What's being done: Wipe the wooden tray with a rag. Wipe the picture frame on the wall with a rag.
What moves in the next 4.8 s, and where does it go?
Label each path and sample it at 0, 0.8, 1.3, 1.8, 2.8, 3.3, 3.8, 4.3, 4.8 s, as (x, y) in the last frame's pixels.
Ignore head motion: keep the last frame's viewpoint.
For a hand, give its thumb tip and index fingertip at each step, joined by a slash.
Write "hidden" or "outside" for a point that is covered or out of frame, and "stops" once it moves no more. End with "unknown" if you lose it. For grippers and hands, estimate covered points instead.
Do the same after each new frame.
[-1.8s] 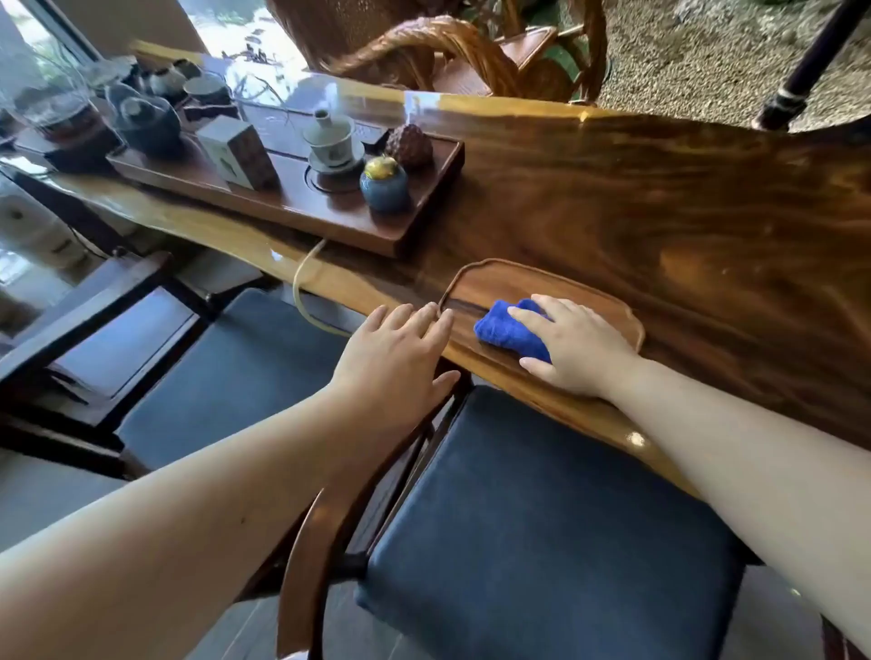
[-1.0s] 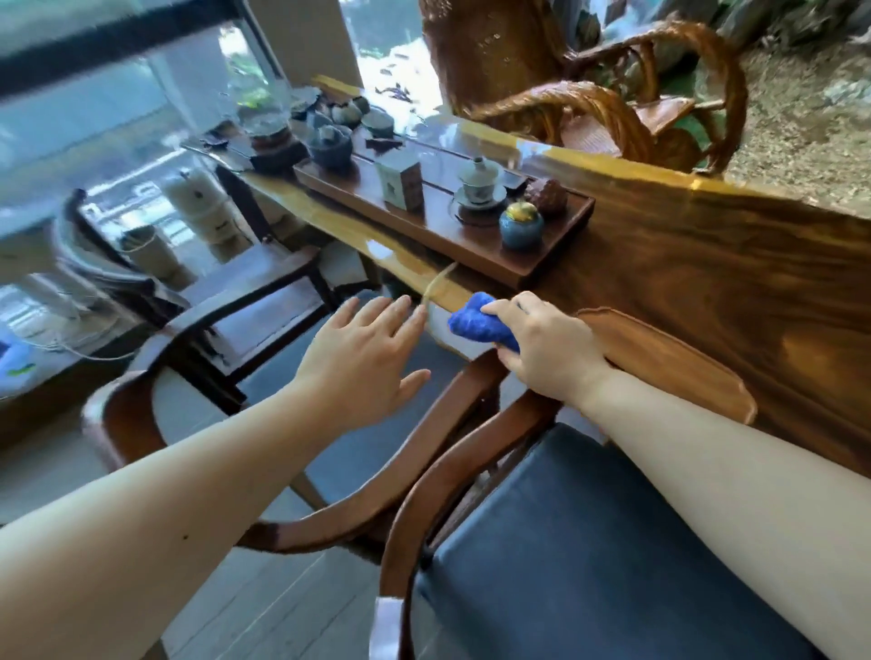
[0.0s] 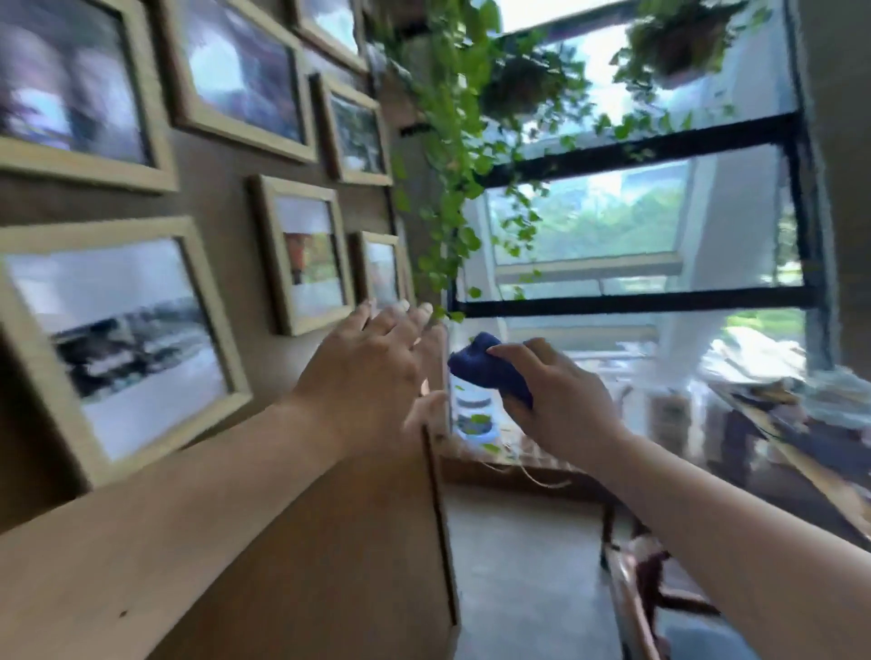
blue rag: (487, 365) (4, 25) outside outside (130, 142) (94, 260) (163, 276) (125, 331) (132, 360)
left hand: (445, 393)/(435, 318) outside outside outside outside outside (42, 316)/(38, 214) (40, 310)/(42, 216) (36, 307)/(42, 218)
right hand: (503, 398)/(493, 351) (24, 66)/outside outside outside (161, 182)/(123, 134) (116, 303)/(87, 239) (179, 314)/(150, 267) (146, 364)/(108, 319) (163, 396)/(114, 355)

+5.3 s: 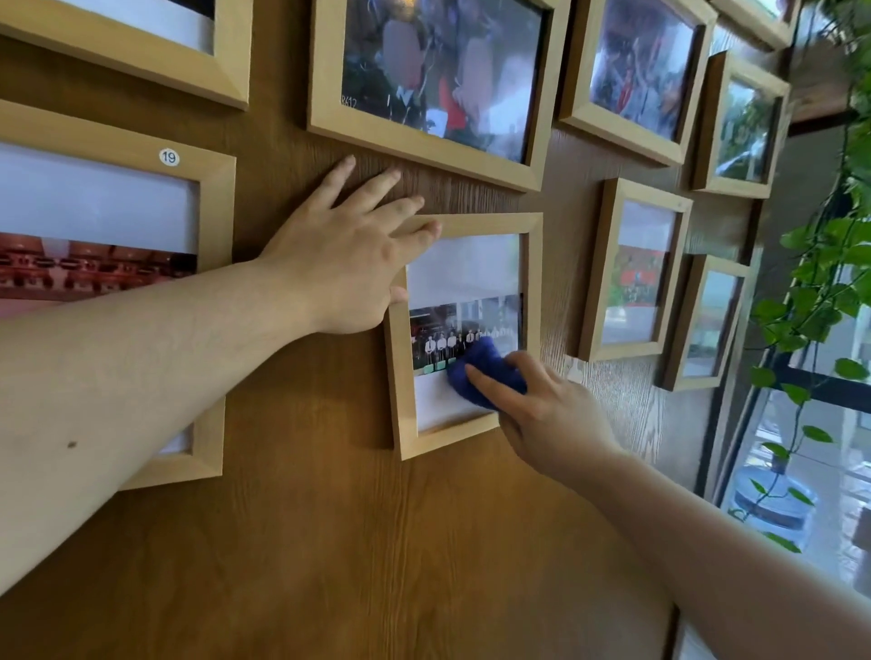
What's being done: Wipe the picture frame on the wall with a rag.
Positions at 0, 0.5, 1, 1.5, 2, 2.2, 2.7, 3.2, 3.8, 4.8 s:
blue rag: (485, 373) (495, 400) (584, 372) (666, 323) (652, 240) (640, 227) (662, 242) (659, 301) (644, 328) (697, 159)
left hand: (409, 288)/(439, 215) (410, 284)/(440, 213) (474, 300)/(500, 219) (626, 270)/(648, 201) (621, 257)/(642, 182) (619, 260)/(636, 180) (620, 261)/(637, 181) (622, 259)/(636, 181) (618, 259)/(634, 179) (653, 160)/(651, 88)
right hand: (500, 409)/(474, 366) (521, 434)/(488, 394) (599, 408)/(582, 357) (675, 349)/(664, 307) (655, 270)/(652, 226) (643, 255)/(637, 218) (661, 268)/(658, 233) (667, 325)/(650, 295) (657, 347)/(636, 324) (699, 187)/(693, 142)

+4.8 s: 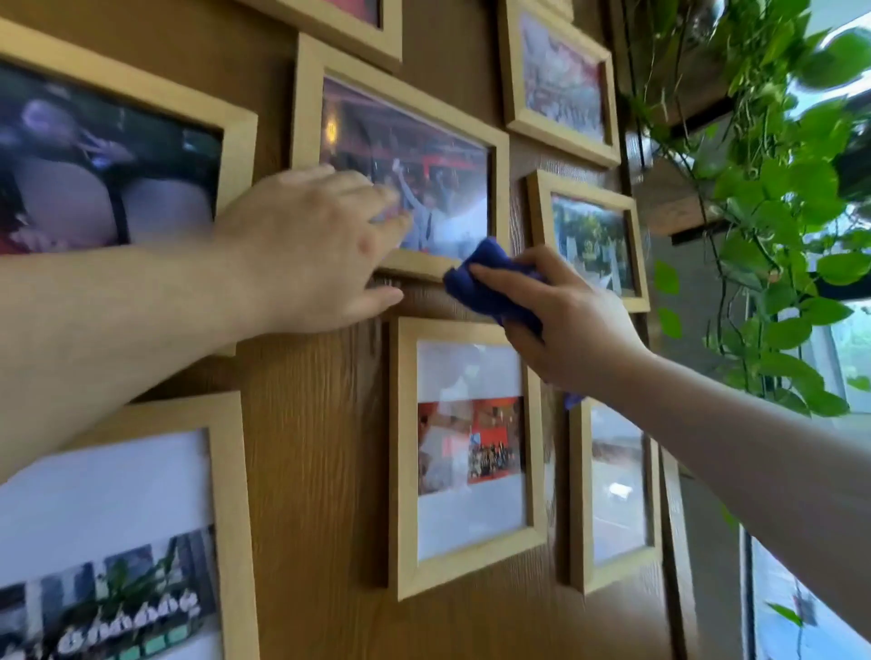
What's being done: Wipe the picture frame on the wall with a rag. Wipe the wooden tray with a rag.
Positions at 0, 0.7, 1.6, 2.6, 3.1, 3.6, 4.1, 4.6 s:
blue rag: (490, 283) (377, 127) (469, 187) (381, 210) (501, 220) (583, 254) hidden hidden
left hand: (403, 293)/(397, 206) (369, 237)/(309, 92) (371, 242)/(311, 92) (373, 238)/(315, 91) (380, 239)/(338, 120) (447, 386)/(440, 248) unknown
right hand: (505, 317)/(479, 263) (399, 171)/(376, 106) (482, 214)/(471, 162) (401, 252)/(367, 197) (527, 255)/(496, 204) (649, 302)/(573, 240) unknown

